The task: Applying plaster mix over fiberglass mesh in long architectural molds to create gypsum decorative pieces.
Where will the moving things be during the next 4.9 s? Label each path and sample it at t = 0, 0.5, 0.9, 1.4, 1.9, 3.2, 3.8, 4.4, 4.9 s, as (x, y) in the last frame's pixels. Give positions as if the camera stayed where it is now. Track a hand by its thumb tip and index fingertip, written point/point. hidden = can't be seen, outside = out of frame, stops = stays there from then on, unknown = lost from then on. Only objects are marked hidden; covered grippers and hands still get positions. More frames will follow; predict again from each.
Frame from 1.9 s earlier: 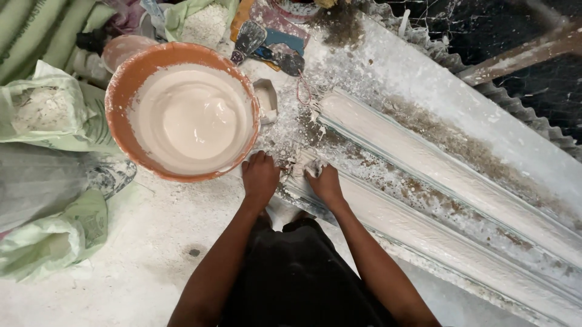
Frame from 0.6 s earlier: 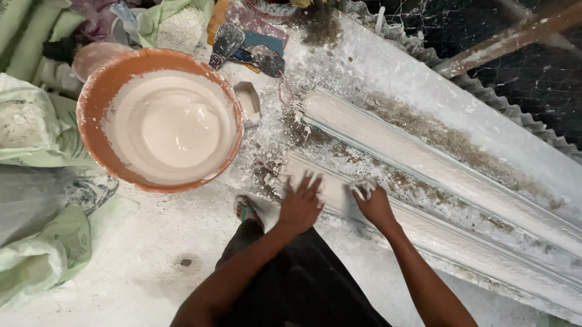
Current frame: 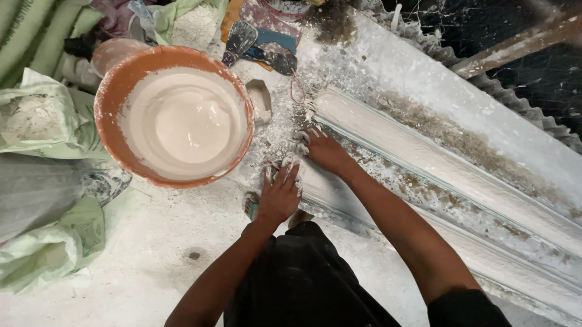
left hand: (301, 188)/(294, 184) (301, 189)/(296, 180) (292, 190)/(287, 183) (280, 196)/(274, 188) (279, 195)/(274, 182) (282, 181)/(276, 178) (297, 188)/(291, 180) (301, 187)/(293, 171) (306, 193)/(298, 184)
right hand: (304, 154)/(305, 149) (324, 188)/(323, 179) (293, 181)/(299, 160) (305, 191)/(319, 176) (311, 199)/(309, 172) (280, 185)/(294, 159) (381, 223)/(391, 204) (415, 168)/(409, 173) (350, 77)/(356, 81)

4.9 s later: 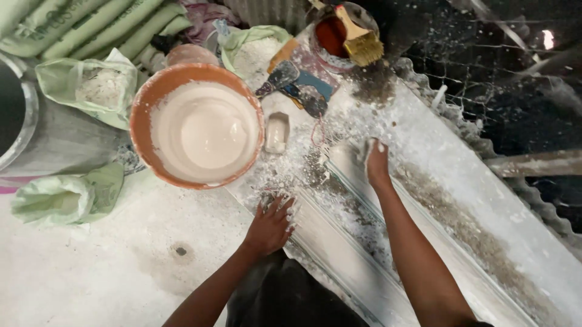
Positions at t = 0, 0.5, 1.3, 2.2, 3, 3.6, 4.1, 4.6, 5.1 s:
thin red string loop: (318, 133) (321, 136) (327, 142) (333, 145) (334, 138) (336, 148) (339, 145) stops
left hand: (292, 228)/(289, 217) (305, 204)/(298, 200) (324, 152)/(327, 154) (331, 149)/(331, 148) (327, 139)/(321, 139) (325, 151)/(321, 149) (321, 159)/(317, 159) (331, 173)/(328, 174) (341, 174)/(338, 163)
right hand: (370, 134)/(378, 140) (321, 131)/(332, 128) (332, 149)/(337, 142) (329, 164)/(341, 152) (356, 152)/(357, 153) (348, 163)/(358, 163) (349, 165)/(359, 156) (349, 168)/(360, 170) (353, 170)/(367, 175)

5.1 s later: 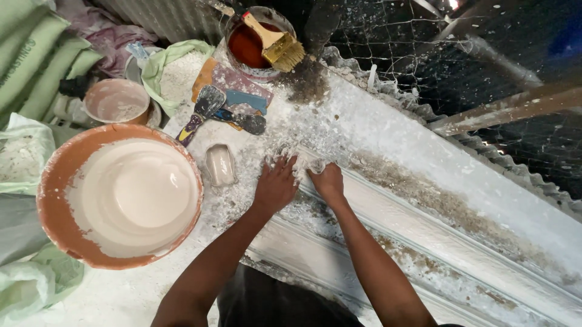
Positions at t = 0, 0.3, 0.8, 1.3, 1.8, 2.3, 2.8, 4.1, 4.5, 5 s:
left hand: (298, 180)/(293, 170) (305, 183)/(296, 174) (320, 189)/(313, 184) (292, 183)/(291, 169) (292, 184)/(290, 172) (349, 209)/(345, 198) (275, 199)/(271, 190) (281, 258)/(272, 242) (320, 281)/(308, 262) (317, 297)/(309, 283)
right hand: (309, 171)/(324, 171) (342, 192)/(352, 186) (374, 210)/(386, 205) (286, 165)/(295, 155) (312, 189)/(326, 180) (399, 233)/(415, 237) (285, 175)/(277, 152) (299, 173)/(317, 163) (408, 225)/(420, 216) (395, 230)/(391, 209)

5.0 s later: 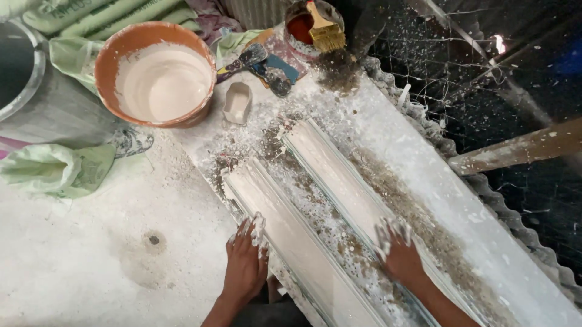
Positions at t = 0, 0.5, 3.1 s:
left hand: (264, 253)/(263, 236) (256, 250)/(253, 234) (273, 244)/(270, 225)
right hand: (374, 250)/(378, 225) (282, 133)/(291, 117) (366, 230)/(370, 208)

